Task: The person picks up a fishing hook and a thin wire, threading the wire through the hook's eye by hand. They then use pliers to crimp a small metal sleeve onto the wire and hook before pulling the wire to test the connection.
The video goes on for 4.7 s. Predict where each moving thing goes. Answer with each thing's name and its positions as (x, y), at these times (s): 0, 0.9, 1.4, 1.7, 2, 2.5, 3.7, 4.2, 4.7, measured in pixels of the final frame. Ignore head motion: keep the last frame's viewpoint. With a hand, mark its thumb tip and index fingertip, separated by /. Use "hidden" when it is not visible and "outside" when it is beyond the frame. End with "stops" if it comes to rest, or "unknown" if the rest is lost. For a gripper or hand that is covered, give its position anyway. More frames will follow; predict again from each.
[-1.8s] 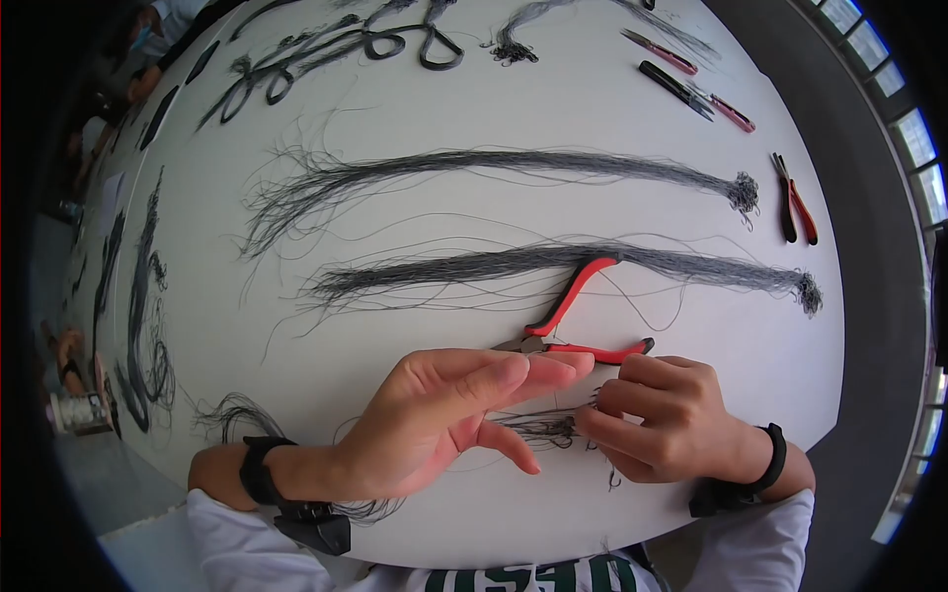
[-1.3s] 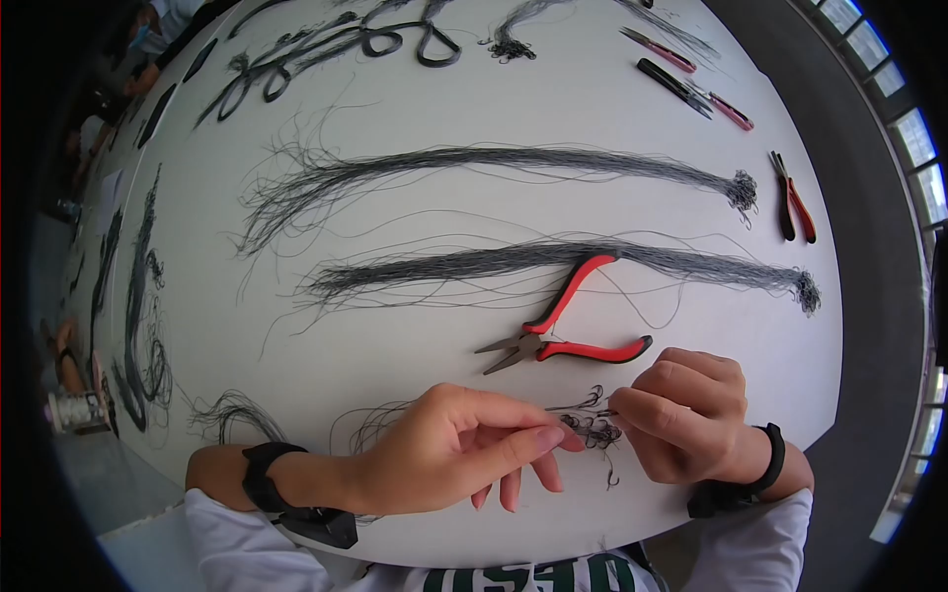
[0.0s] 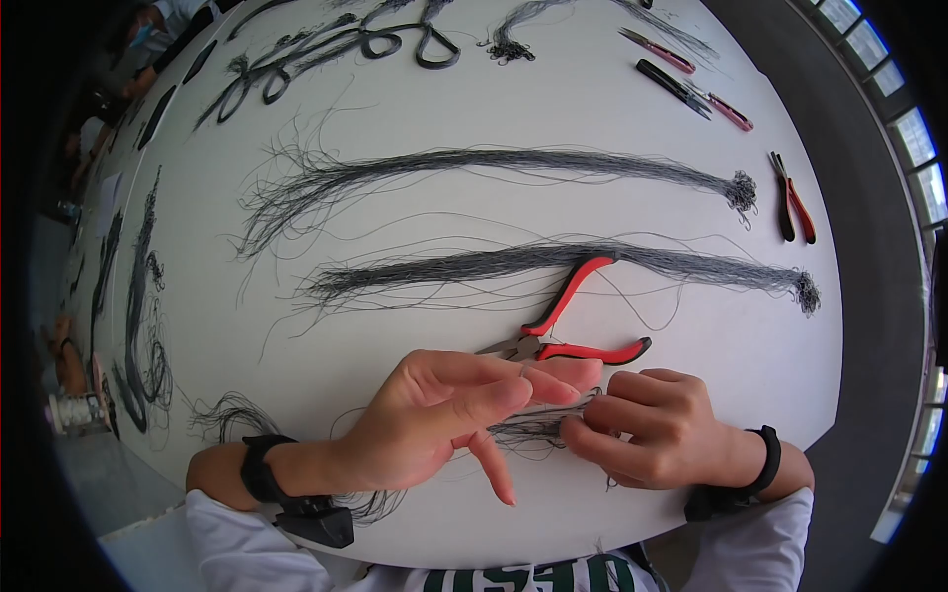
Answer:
red-handled flat-nose pliers: (554, 336) (554, 336) (554, 336) (554, 336) (554, 336) (554, 336) (605, 360) (582, 368) (584, 375)
fishing hook with thin black wire: (566, 426) (561, 428) (562, 426) (563, 426) (556, 421) (540, 388) (519, 343) (507, 350) (514, 355)
left hand: (512, 382)/(569, 394) (537, 451)/(552, 453) (544, 436)/(558, 437) (540, 444)/(558, 448) (537, 446)/(546, 441) (512, 404)/(528, 405) (494, 357)/(522, 368) (492, 364)/(522, 370) (505, 377)/(524, 385)
right hand: (600, 433)/(591, 431) (600, 429)/(584, 426) (583, 429)/(585, 421) (582, 434)/(588, 426) (583, 434)/(581, 430) (606, 369)/(613, 337) (620, 415)/(634, 391) (595, 406)/(600, 356) (582, 397)/(586, 353)

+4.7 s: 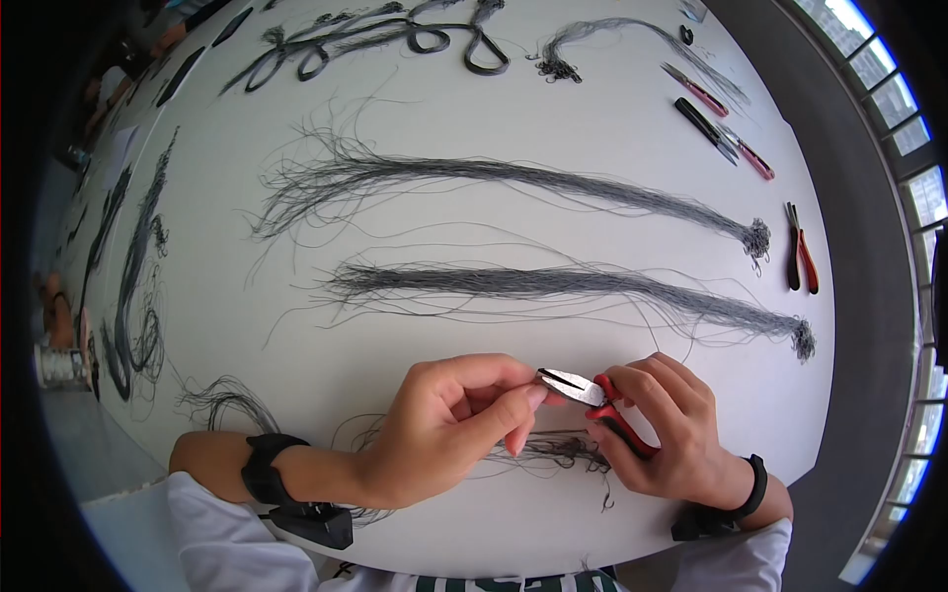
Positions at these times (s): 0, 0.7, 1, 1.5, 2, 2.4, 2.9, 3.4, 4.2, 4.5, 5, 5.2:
red-handled flat-nose pliers: (601, 401) (605, 402) (602, 398) (603, 397) (601, 401) (614, 390) (612, 394) (611, 398) (618, 396) (684, 318) (622, 393) (619, 395)
left hand: (534, 397)/(548, 406) (544, 404)/(558, 407) (541, 399)/(558, 410) (537, 392)/(551, 410) (535, 391)/(551, 410) (526, 375)/(542, 395) (522, 385)/(536, 388) (519, 384)/(530, 392) (526, 388)/(524, 398) (513, 395)/(520, 407) (518, 387)/(530, 395) (519, 389)/(529, 393)
right hand: (597, 421)/(609, 380) (599, 427)/(607, 381) (600, 423)/(604, 378) (599, 424)/(605, 378) (597, 425)/(603, 382) (597, 425)/(616, 369) (600, 421)/(618, 373) (605, 416)/(617, 372) (621, 414)/(629, 373) (674, 346)/(688, 306) (611, 424)/(628, 369) (609, 424)/(625, 372)

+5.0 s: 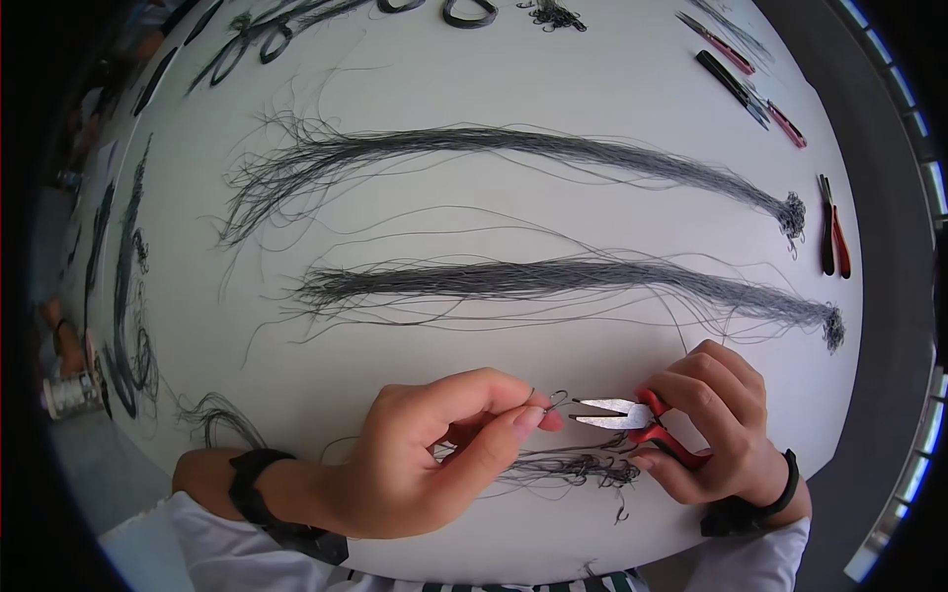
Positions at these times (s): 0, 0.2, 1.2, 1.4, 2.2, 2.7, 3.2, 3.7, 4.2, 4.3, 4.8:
red-handled flat-nose pliers: (643, 419) (640, 420) (634, 416) (633, 414) (633, 428) (669, 431) (643, 474) (640, 482) (640, 468) (640, 469) (649, 460)
fishing hook with thin black wire: (558, 401) (558, 405) (558, 393) (558, 391) (557, 407) (582, 472) (591, 486) (588, 493) (585, 496) (585, 497) (586, 486)
left hand: (517, 419)/(532, 424) (518, 421)/(531, 422) (527, 413)/(543, 425) (527, 412)/(539, 425) (515, 425)/(526, 420) (545, 476)/(557, 471) (555, 495)/(574, 483) (546, 514)/(568, 489) (547, 503)/(591, 465) (543, 508)/(584, 479) (555, 503)/(560, 492)
right hand: (629, 448)/(652, 388) (626, 447)/(649, 391) (631, 429)/(647, 390) (630, 430)/(646, 388) (636, 439)/(652, 396) (636, 467)/(636, 413) (620, 492)/(609, 453) (616, 503)/(609, 473) (609, 504)/(609, 480) (610, 505)/(609, 482) (609, 501)/(617, 472)

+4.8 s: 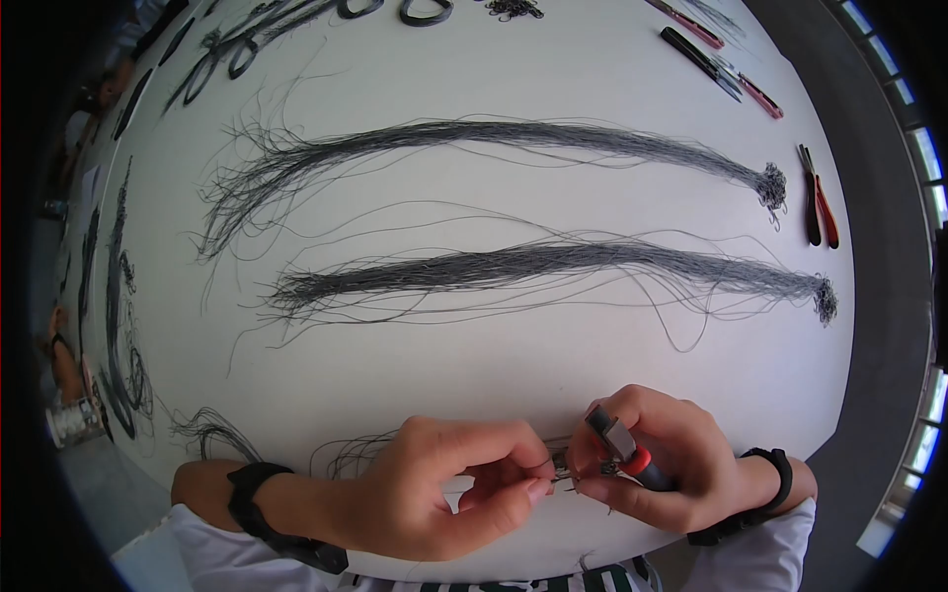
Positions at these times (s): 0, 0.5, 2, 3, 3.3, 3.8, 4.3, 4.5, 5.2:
red-handled flat-nose pliers: (628, 448) (618, 463) (610, 361) stops
left hand: (533, 497)/(538, 485) (540, 481)/(540, 470) (533, 475)/(539, 468) (531, 468)/(538, 465) (531, 474)/(538, 473) (532, 477)/(534, 473) (532, 475)/(538, 471) (535, 476)/(540, 469) (544, 484)/(555, 467)
right hand: (590, 493)/(594, 462) (593, 498)/(579, 468) (586, 467)/(582, 453) (579, 478)/(579, 465) (579, 482)/(575, 469) (580, 475)/(576, 460) (582, 473)/(570, 459) (588, 468)/(572, 461) (592, 467)/(589, 463)

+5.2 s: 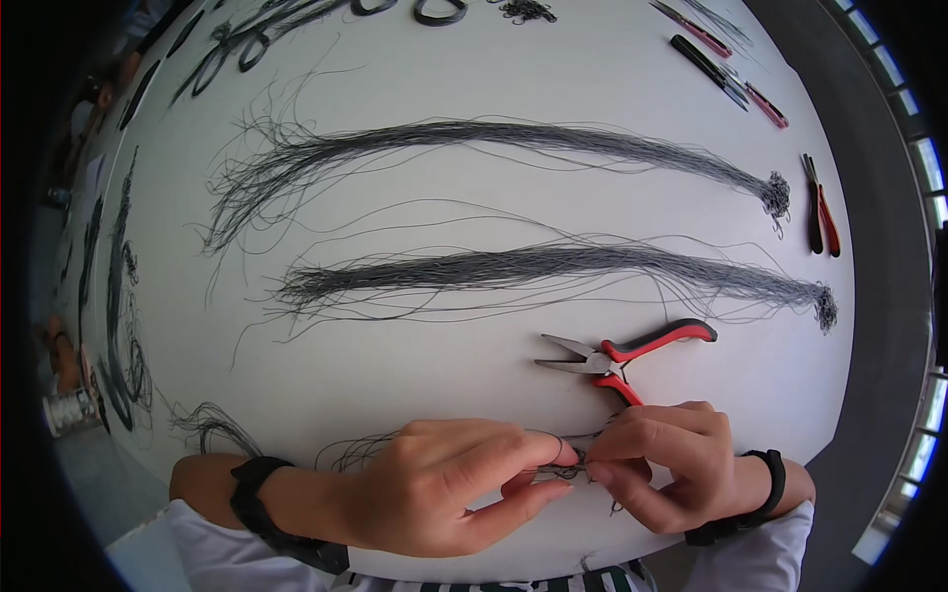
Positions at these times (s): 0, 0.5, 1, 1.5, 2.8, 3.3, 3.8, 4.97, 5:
fishing hook with thin black wire: (582, 466) (578, 468) (571, 489) (570, 489) (583, 487) (576, 491) (572, 474) stops
left hand: (552, 482)/(564, 464) (546, 478)/(555, 465) (535, 477)/(548, 477) (533, 477)/(546, 479) (541, 481)/(560, 471) (542, 479)/(546, 479) (543, 475)/(548, 464) (540, 488)/(551, 478) (541, 486)/(550, 477)
right hand: (599, 466)/(596, 461) (609, 460)/(596, 460) (583, 498)/(587, 485) (577, 483)/(580, 473) (601, 484)/(598, 498) (589, 496)/(588, 493) (601, 465)/(591, 464) (591, 478)/(592, 475) (589, 477)/(591, 474)

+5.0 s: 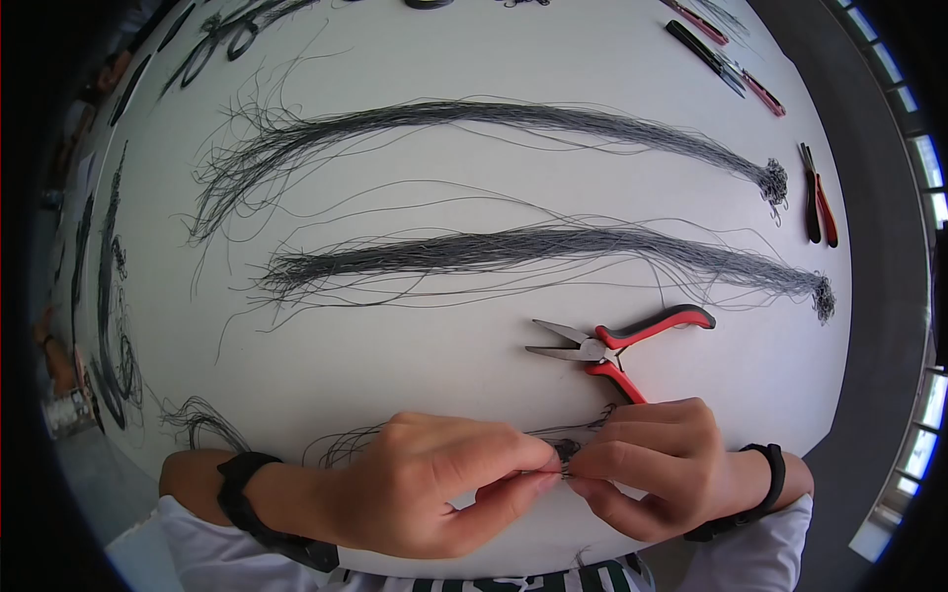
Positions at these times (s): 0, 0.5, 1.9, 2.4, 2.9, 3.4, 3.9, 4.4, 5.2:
right hand: (584, 471)/(586, 468) (582, 492)/(580, 490) (603, 471)/(600, 482) (590, 475)/(587, 466) (591, 474)/(586, 466) (598, 466)/(590, 457) (601, 459)/(598, 456) (593, 464)/(573, 446) (589, 456)/(588, 448)

